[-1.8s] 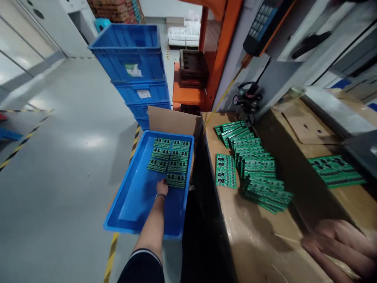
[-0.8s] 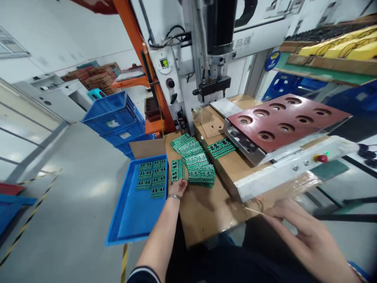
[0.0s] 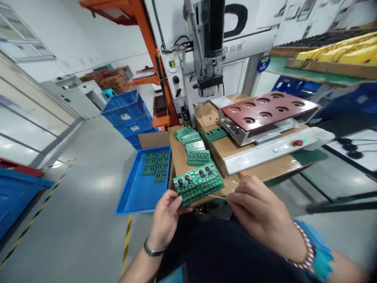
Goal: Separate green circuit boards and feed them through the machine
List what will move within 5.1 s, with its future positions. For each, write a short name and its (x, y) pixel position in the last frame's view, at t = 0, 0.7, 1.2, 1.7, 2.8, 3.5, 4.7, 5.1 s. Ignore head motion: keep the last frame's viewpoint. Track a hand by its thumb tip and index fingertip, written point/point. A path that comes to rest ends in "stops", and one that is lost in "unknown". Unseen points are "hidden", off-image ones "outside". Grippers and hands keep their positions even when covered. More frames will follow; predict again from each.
green circuit board: (199, 183) (227, 209) (227, 207) (228, 210) (230, 213) stops
thin wooden stick: (218, 197) (226, 212) (227, 207) (225, 209) (230, 206) (229, 209) (231, 210) (228, 207)
left hand: (183, 196)/(178, 199) (208, 220)/(203, 222) (210, 219)/(204, 222) (210, 223)/(205, 225) (212, 226)/(206, 228) (209, 226)/(204, 229) (209, 227)/(203, 230) (209, 229)/(205, 232)
right hand: (234, 202)/(227, 202) (242, 219)/(235, 220) (243, 214)/(236, 215) (240, 219)/(236, 222) (247, 213)/(242, 215) (246, 216)/(242, 221) (246, 216)/(244, 223) (244, 215)/(241, 220)

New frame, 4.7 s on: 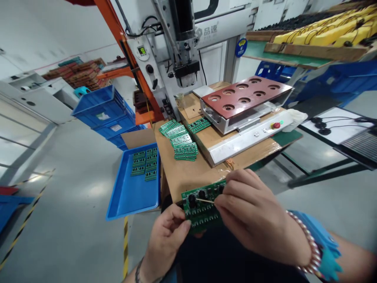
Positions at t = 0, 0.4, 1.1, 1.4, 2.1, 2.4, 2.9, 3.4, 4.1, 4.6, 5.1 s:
thin wooden stick: (206, 200) (203, 198) (205, 198) (205, 196) (213, 199) (212, 198) (210, 199) (215, 197) (215, 200) stops
right hand: (220, 205)/(218, 212) (218, 203)/(216, 209) (221, 203)/(219, 210) (219, 200)/(217, 205) (228, 204)/(225, 208) (228, 203)/(225, 207) (225, 204)/(222, 209) (228, 201)/(224, 204) (228, 203)/(225, 209) (226, 203)/(223, 209) (226, 205)/(225, 211)

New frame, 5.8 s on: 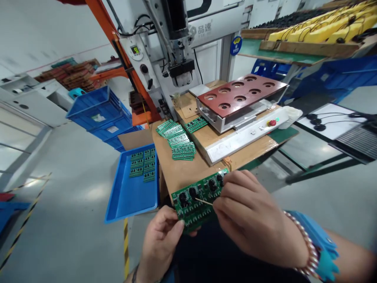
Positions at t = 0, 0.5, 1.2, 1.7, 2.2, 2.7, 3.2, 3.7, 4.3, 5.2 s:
thin wooden stick: (204, 201) (205, 203) (205, 203) (208, 202) (205, 201) (208, 201) (208, 198) (208, 196) (207, 201) (225, 191)
left hand: (184, 218)/(181, 224) (184, 218)/(181, 224) (183, 218)/(181, 224) (181, 217)/(179, 225) (182, 218)/(180, 226) (182, 217)/(179, 226) (182, 220)/(180, 228) (183, 219)/(180, 226) (181, 216)/(178, 224) (177, 215)/(170, 223)
right hand: (218, 208)/(219, 215) (217, 210)/(220, 218) (217, 210)/(222, 219) (220, 209)/(222, 218) (219, 210)/(220, 219) (221, 207)/(223, 216) (221, 203)/(221, 211) (220, 201)/(220, 207) (222, 205)/(222, 213) (241, 197)/(236, 202)

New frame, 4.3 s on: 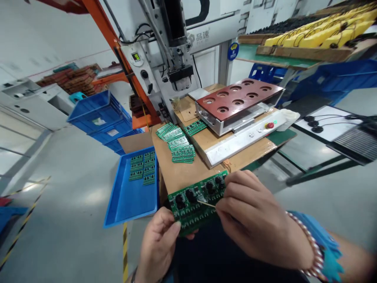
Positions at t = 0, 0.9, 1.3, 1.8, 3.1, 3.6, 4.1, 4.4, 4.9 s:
thin wooden stick: (207, 204) (224, 194) (222, 192) (220, 192) (221, 195) (224, 190) (223, 190) (219, 191) (224, 191)
left hand: (181, 219)/(178, 227) (177, 218)/(170, 227) stops
right hand: (221, 208)/(221, 216) (240, 199)/(235, 205) (238, 196)/(235, 202) (236, 198)/(233, 205) (238, 199)/(235, 207) (239, 195)/(236, 201) (238, 194)/(234, 201) (235, 197)/(233, 204) (240, 195)/(236, 202)

